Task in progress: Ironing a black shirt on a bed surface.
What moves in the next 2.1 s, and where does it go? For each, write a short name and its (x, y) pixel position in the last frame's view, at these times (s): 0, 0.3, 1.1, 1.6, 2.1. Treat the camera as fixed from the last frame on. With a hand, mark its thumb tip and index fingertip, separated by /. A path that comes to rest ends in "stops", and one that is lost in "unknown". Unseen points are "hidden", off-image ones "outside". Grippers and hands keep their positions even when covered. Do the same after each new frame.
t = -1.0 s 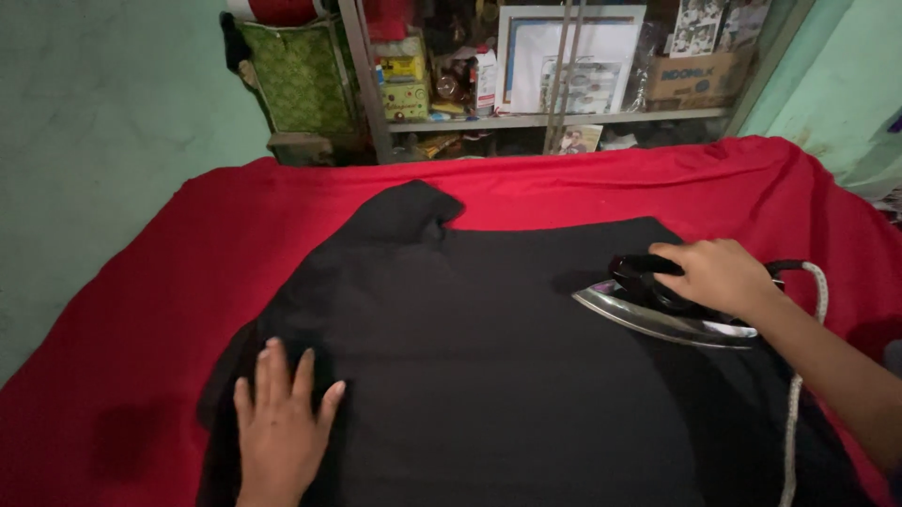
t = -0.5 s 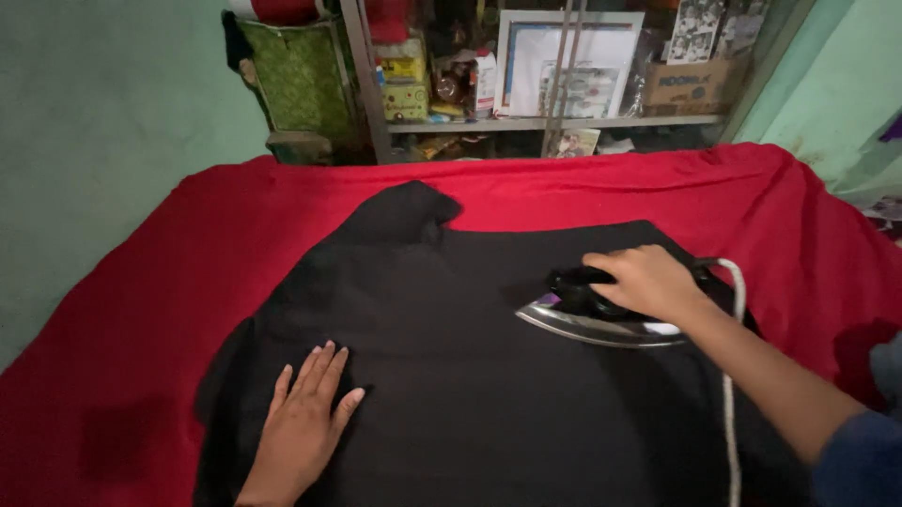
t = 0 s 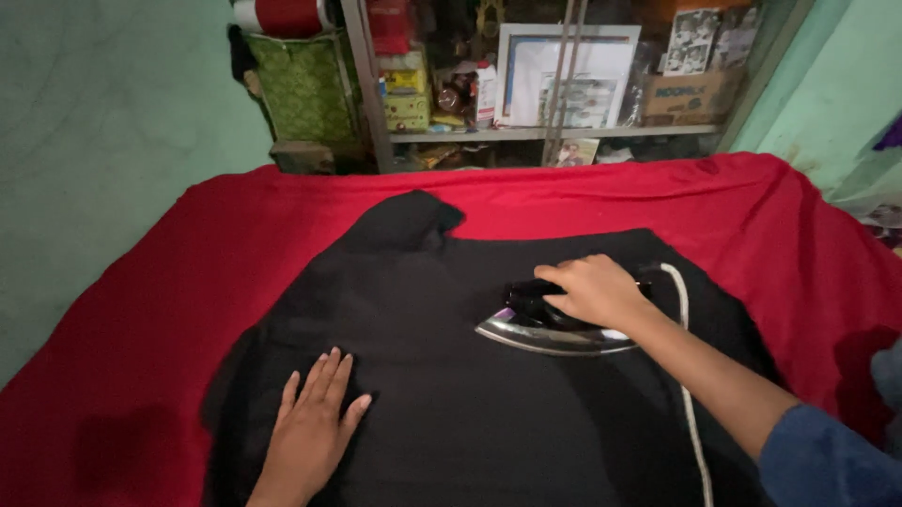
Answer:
black and silver clothes iron: (565, 321) (532, 323) (418, 328) (427, 325) (503, 322)
left hand: (365, 399)/(343, 355) (363, 397)/(341, 353) (356, 395)/(300, 353) stops
right hand: (549, 302)/(543, 279) (515, 301)/(510, 279) (398, 312)/(395, 290) (408, 309)/(409, 285) (485, 303)/(485, 277)

